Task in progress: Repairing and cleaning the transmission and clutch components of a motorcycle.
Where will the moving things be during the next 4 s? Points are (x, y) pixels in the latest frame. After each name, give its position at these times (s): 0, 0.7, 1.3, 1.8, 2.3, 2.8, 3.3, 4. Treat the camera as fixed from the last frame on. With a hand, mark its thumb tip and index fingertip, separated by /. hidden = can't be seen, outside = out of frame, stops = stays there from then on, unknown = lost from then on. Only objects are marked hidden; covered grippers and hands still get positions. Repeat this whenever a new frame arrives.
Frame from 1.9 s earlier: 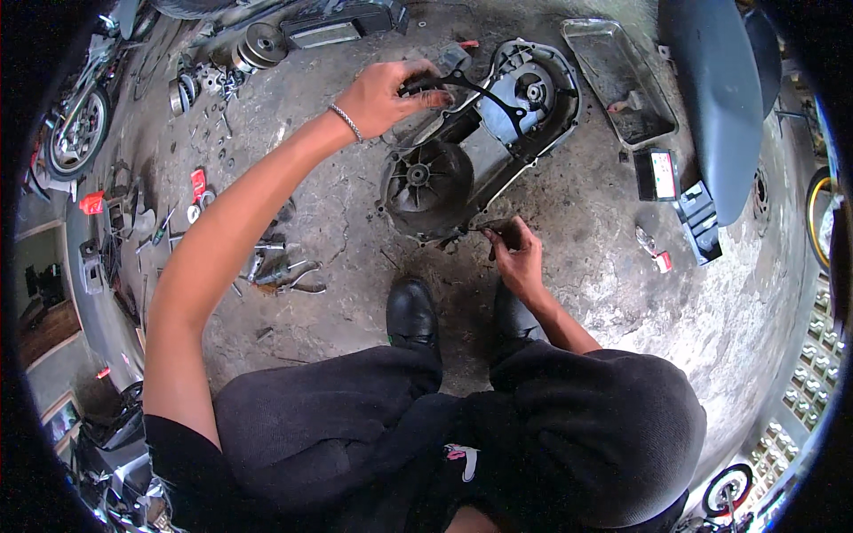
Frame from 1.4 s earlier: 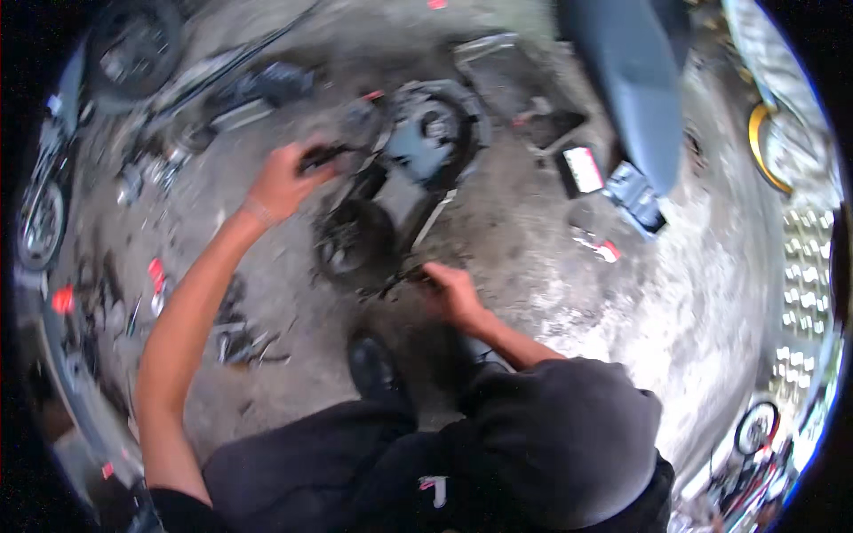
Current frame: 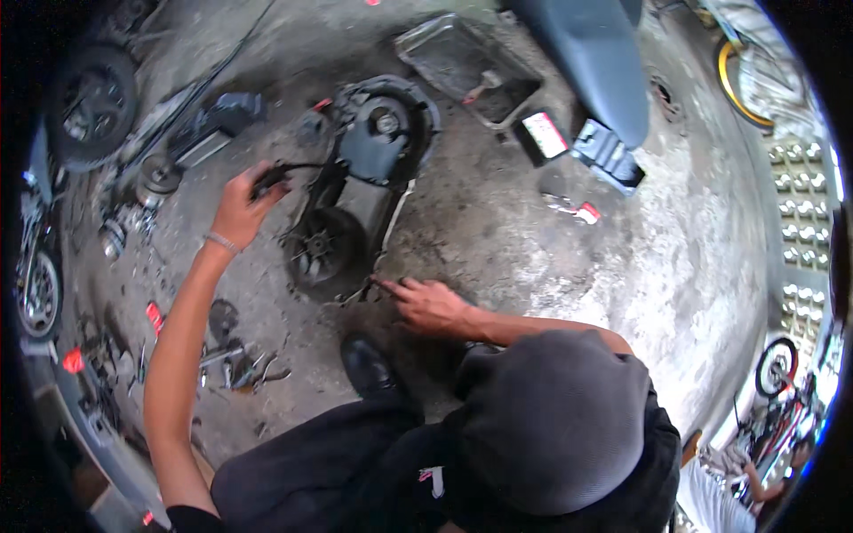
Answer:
right hand: (406, 313)/(400, 301) (392, 313)/(383, 296) (495, 184)/(460, 174) (470, 203)/(460, 178) (407, 303)/(396, 270) (412, 287)/(410, 276) (413, 283)/(413, 277) (408, 290)/(405, 273)

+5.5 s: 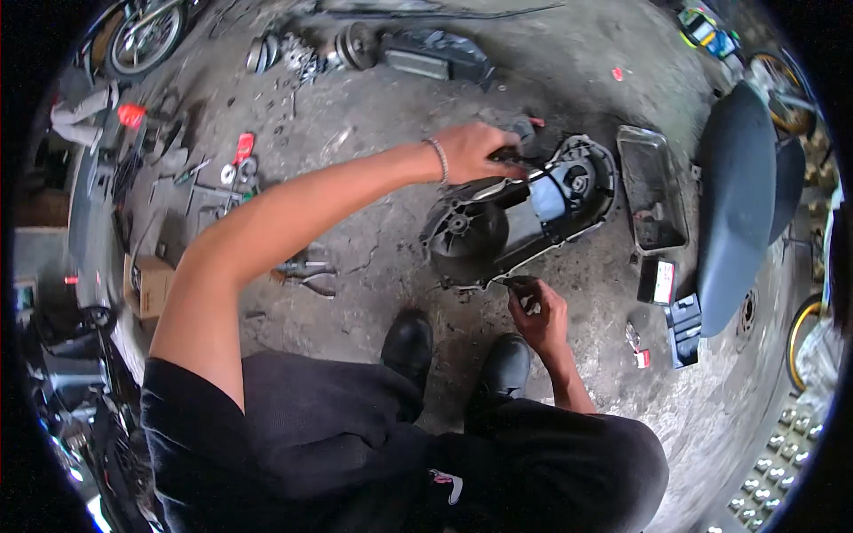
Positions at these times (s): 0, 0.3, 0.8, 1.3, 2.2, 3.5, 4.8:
black curved gasket: (533, 164) (542, 161) (522, 163) (500, 165) (499, 171) (497, 170) (506, 170)
left hand: (521, 180)/(509, 156) (528, 182)/(509, 157) (504, 175)/(514, 157) (474, 169)/(485, 154) (476, 176)/(480, 169) (471, 172)/(472, 166) (480, 173)/(484, 165)
right hand: (510, 306)/(512, 289) (506, 311)/(507, 303) (499, 324)/(501, 311) (480, 309)/(479, 292) (480, 314)/(479, 289) (479, 319)/(484, 287) (489, 311)/(487, 292)

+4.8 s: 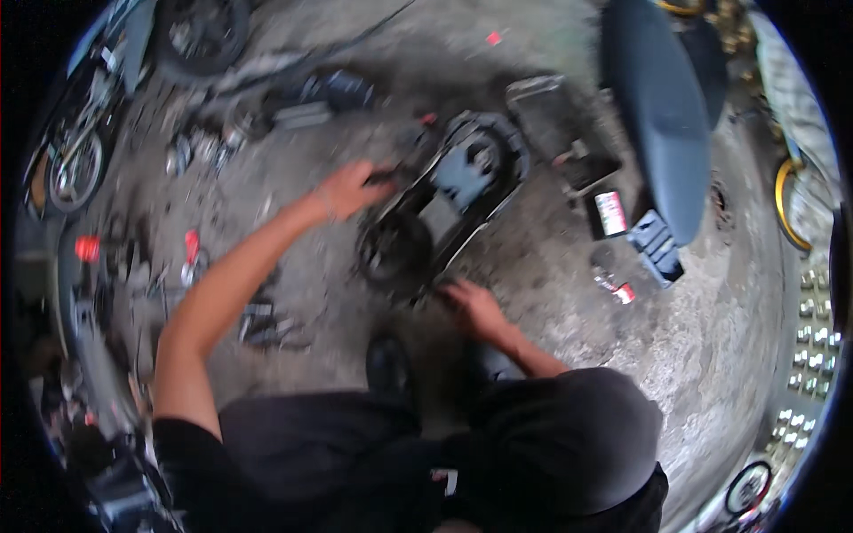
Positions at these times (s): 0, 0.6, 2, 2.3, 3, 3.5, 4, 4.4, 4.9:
black curved gasket: (404, 175) (419, 167) (413, 178) (425, 170) stops
left hand: (381, 188)/(384, 179) (404, 187)/(399, 170) (396, 192)/(391, 180) (405, 186)/(402, 168) stops
right hand: (448, 308)/(439, 291) (453, 293)/(444, 287) (444, 311)/(433, 292) (453, 302)/(442, 289) (452, 295)/(443, 286) (454, 299)/(446, 285) (455, 293)/(446, 280) stops

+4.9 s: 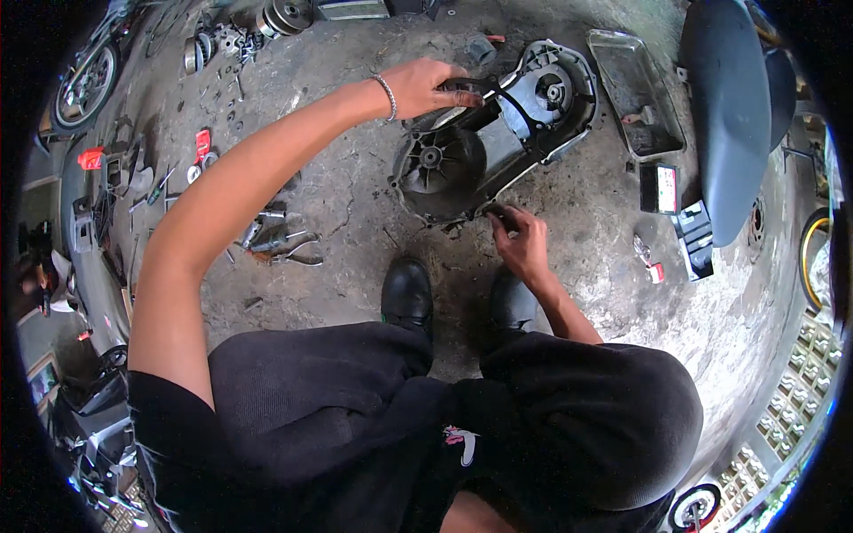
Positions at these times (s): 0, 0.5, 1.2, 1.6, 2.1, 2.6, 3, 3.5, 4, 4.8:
black curved gasket: (492, 88) (492, 90) (470, 89) (482, 93) (484, 92) (482, 93) (485, 95) (482, 93) (483, 93) (471, 90)
left hand: (476, 105)/(463, 85) (472, 106)/(464, 85) (441, 96)/(442, 83) (456, 101)/(450, 89) (458, 101)/(451, 89) (456, 101)/(455, 85) (464, 100)/(454, 87) (453, 101)/(450, 84) (453, 99)/(451, 85) (446, 99)/(450, 83)
right hand: (494, 222)/(491, 213) (497, 238)/(497, 213) (465, 264)/(469, 227) (494, 244)/(490, 229) (492, 231)/(483, 237) (477, 216)/(467, 232) (473, 216)/(477, 238) (466, 220)/(475, 240) (475, 235)/(479, 234) (456, 262)/(459, 229)

